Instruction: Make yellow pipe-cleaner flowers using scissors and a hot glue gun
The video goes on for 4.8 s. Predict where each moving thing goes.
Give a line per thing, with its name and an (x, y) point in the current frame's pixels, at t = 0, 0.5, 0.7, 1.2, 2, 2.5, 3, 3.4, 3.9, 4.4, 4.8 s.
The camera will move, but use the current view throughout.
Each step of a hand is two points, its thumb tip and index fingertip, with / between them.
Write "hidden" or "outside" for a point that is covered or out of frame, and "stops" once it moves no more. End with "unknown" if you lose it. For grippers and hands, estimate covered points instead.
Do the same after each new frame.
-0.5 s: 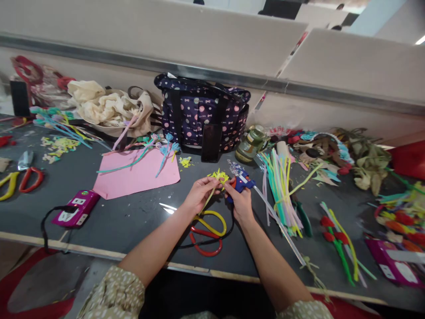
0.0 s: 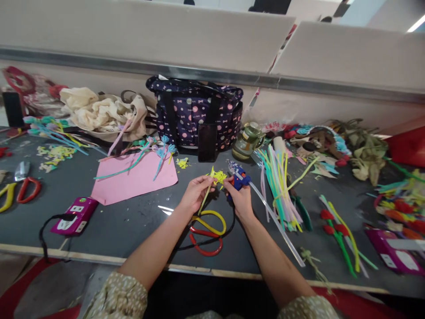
blue hot glue gun: (238, 178) (237, 180) (237, 180) (235, 180) (247, 175) (245, 176) (245, 177) (244, 178) (244, 177) (244, 177) (248, 176)
yellow pipe-cleaner flower stem: (207, 192) (210, 195) (211, 195) (211, 195) (216, 186) (216, 189) (216, 190) (216, 191) (216, 191) (216, 191) (208, 191)
left hand: (214, 179)/(213, 180) (217, 183)/(216, 184) (218, 184)/(216, 183) (218, 184)/(216, 183) (216, 188)/(212, 190) (217, 192)/(213, 193) (216, 192)/(214, 194) (216, 193)/(213, 195) (216, 193)/(214, 195) (217, 193)/(214, 194) (217, 188)/(215, 191)

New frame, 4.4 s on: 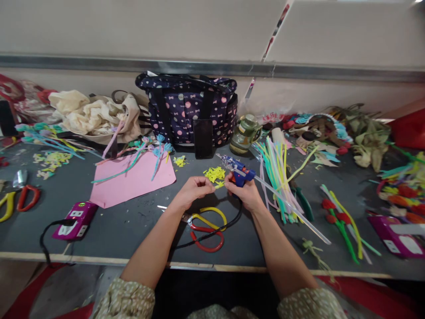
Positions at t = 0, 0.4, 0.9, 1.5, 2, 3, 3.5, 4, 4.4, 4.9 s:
blue hot glue gun: (241, 172) (245, 170) (245, 170) (223, 175) (224, 175) (234, 175) (233, 176) (236, 176) (245, 172) (241, 172)
yellow pipe-cleaner flower stem: (214, 188) (206, 188) (200, 195) (194, 183) (195, 185) (203, 193) (203, 189) (206, 193) (206, 186) (210, 183)
left hand: (215, 190)/(212, 191) (214, 185)/(213, 188) (214, 182)/(213, 184) (198, 168)/(196, 171) (200, 169)/(199, 172) (214, 181)/(210, 180) (210, 177)/(206, 177) (213, 180)/(211, 180) (213, 182)/(212, 184) (211, 186)/(212, 188)
right hand: (225, 182)/(229, 180) (231, 177)/(233, 175) (230, 177)/(232, 175) (220, 186)/(226, 181) (224, 185)/(226, 181) (219, 182)/(223, 181) (216, 187)/(222, 181) (221, 183)/(225, 180) (229, 179)/(232, 176) (226, 181)/(228, 179)

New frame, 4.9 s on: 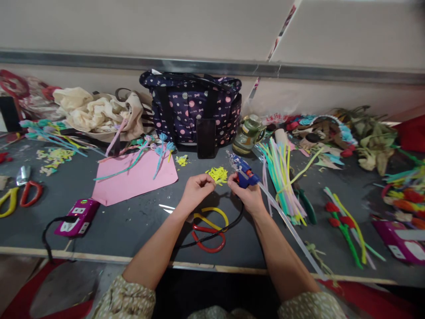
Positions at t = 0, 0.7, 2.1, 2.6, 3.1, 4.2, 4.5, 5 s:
blue hot glue gun: (244, 173) (243, 172) (251, 172) (251, 172) (252, 172) (256, 169) (253, 171) (243, 172)
yellow pipe-cleaner flower stem: (213, 183) (215, 184) (217, 182) (218, 181) (218, 181) (216, 181) (204, 179) (203, 176)
left hand: (213, 186)/(215, 188) (213, 188)/(214, 190) (216, 184)/(217, 186) (217, 184)/(219, 186) (217, 184)/(220, 186) (218, 182)/(219, 182) (209, 174)/(209, 172) (205, 163)/(203, 162)
right hand: (229, 181)/(231, 180) (230, 181)/(231, 178) (233, 178)/(237, 176) (233, 178)/(237, 177) (233, 179)/(237, 176) (237, 175)/(241, 174) (239, 176)/(240, 175) (233, 179)/(232, 180)

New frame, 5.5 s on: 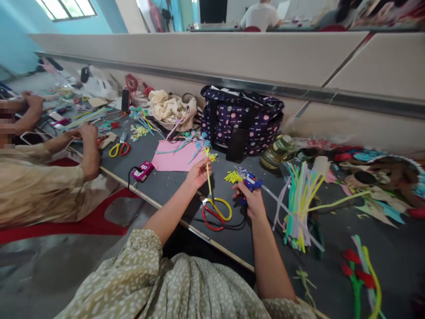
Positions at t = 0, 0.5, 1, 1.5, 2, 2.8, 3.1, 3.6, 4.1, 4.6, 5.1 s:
blue hot glue gun: (249, 183) (233, 200) (223, 199) (248, 181) (248, 184) stops
yellow pipe-cleaner flower stem: (209, 173) (191, 174) (204, 170) (220, 178) stops
scissors with red and yellow handles: (211, 207) (211, 207) (177, 202) stops
left hand: (209, 159)/(209, 160) (188, 161)/(187, 162) (203, 158)/(203, 160) (223, 168)/(225, 167) (226, 168)/(225, 170) stops
right hand: (240, 183)/(239, 185) (223, 201)/(226, 203) (211, 198)/(214, 198) (236, 181)/(237, 183) (238, 185)/(236, 188) (236, 185)/(234, 188) (235, 184)/(235, 189) (235, 184)/(235, 192) stops

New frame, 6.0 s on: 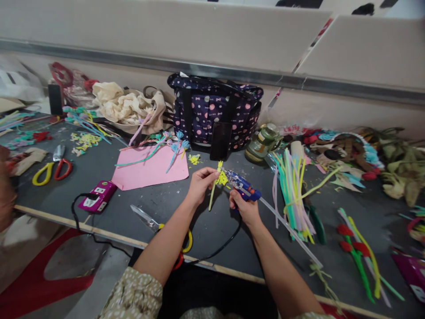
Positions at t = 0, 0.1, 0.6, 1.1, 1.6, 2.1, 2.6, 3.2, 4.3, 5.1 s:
blue hot glue gun: (244, 188) (244, 188) (244, 188) (244, 188) (246, 187) (245, 180) (232, 180) (255, 181) (265, 180) (260, 180)
yellow pipe-cleaner flower stem: (214, 186) (214, 186) (214, 186) (214, 186) (215, 186) (210, 184) (210, 184) (225, 194) (218, 202) (218, 202)
left hand: (219, 173)/(218, 175) (219, 173)/(218, 175) (219, 174)/(218, 175) (219, 173)/(218, 175) (219, 174)/(218, 175) (214, 170)/(213, 172) (213, 169)/(212, 171) (229, 182)/(230, 182) (231, 186)/(228, 188) (232, 190)/(229, 191)
right hand: (231, 190)/(233, 199) (231, 190)/(232, 198) (230, 191)/(232, 199) (230, 191)/(232, 200) (232, 188)/(233, 197) (236, 185)/(239, 185) (231, 189)/(234, 185) (238, 182)/(244, 182) (247, 180)/(251, 180) (243, 184)/(244, 183)

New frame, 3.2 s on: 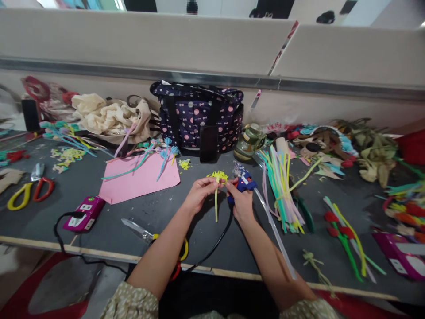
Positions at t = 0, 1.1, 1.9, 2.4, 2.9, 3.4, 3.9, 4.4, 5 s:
blue hot glue gun: (244, 180) (252, 178) (248, 179) (248, 179) (247, 179) (247, 179) (252, 178) (248, 181) (231, 184)
yellow pipe-cleaner flower stem: (216, 197) (210, 205) (210, 205) (209, 205) (208, 205) (209, 206) (215, 204) (212, 200) (206, 193)
left hand: (219, 184)/(220, 184) (222, 188)/(219, 190) (223, 192)/(220, 193) (223, 192)/(220, 194) (222, 193)/(220, 194) (223, 194)/(221, 194) (223, 189)/(221, 192) (217, 181)/(217, 187) (207, 175)/(209, 178)
right hand: (228, 183)/(234, 182) (236, 181)/(240, 179) (232, 184)/(234, 183) (231, 185)/(233, 184) (231, 185)/(233, 184) (231, 184)/(233, 183) (237, 181)/(238, 180) (235, 182)/(237, 181) (227, 190)/(222, 194)

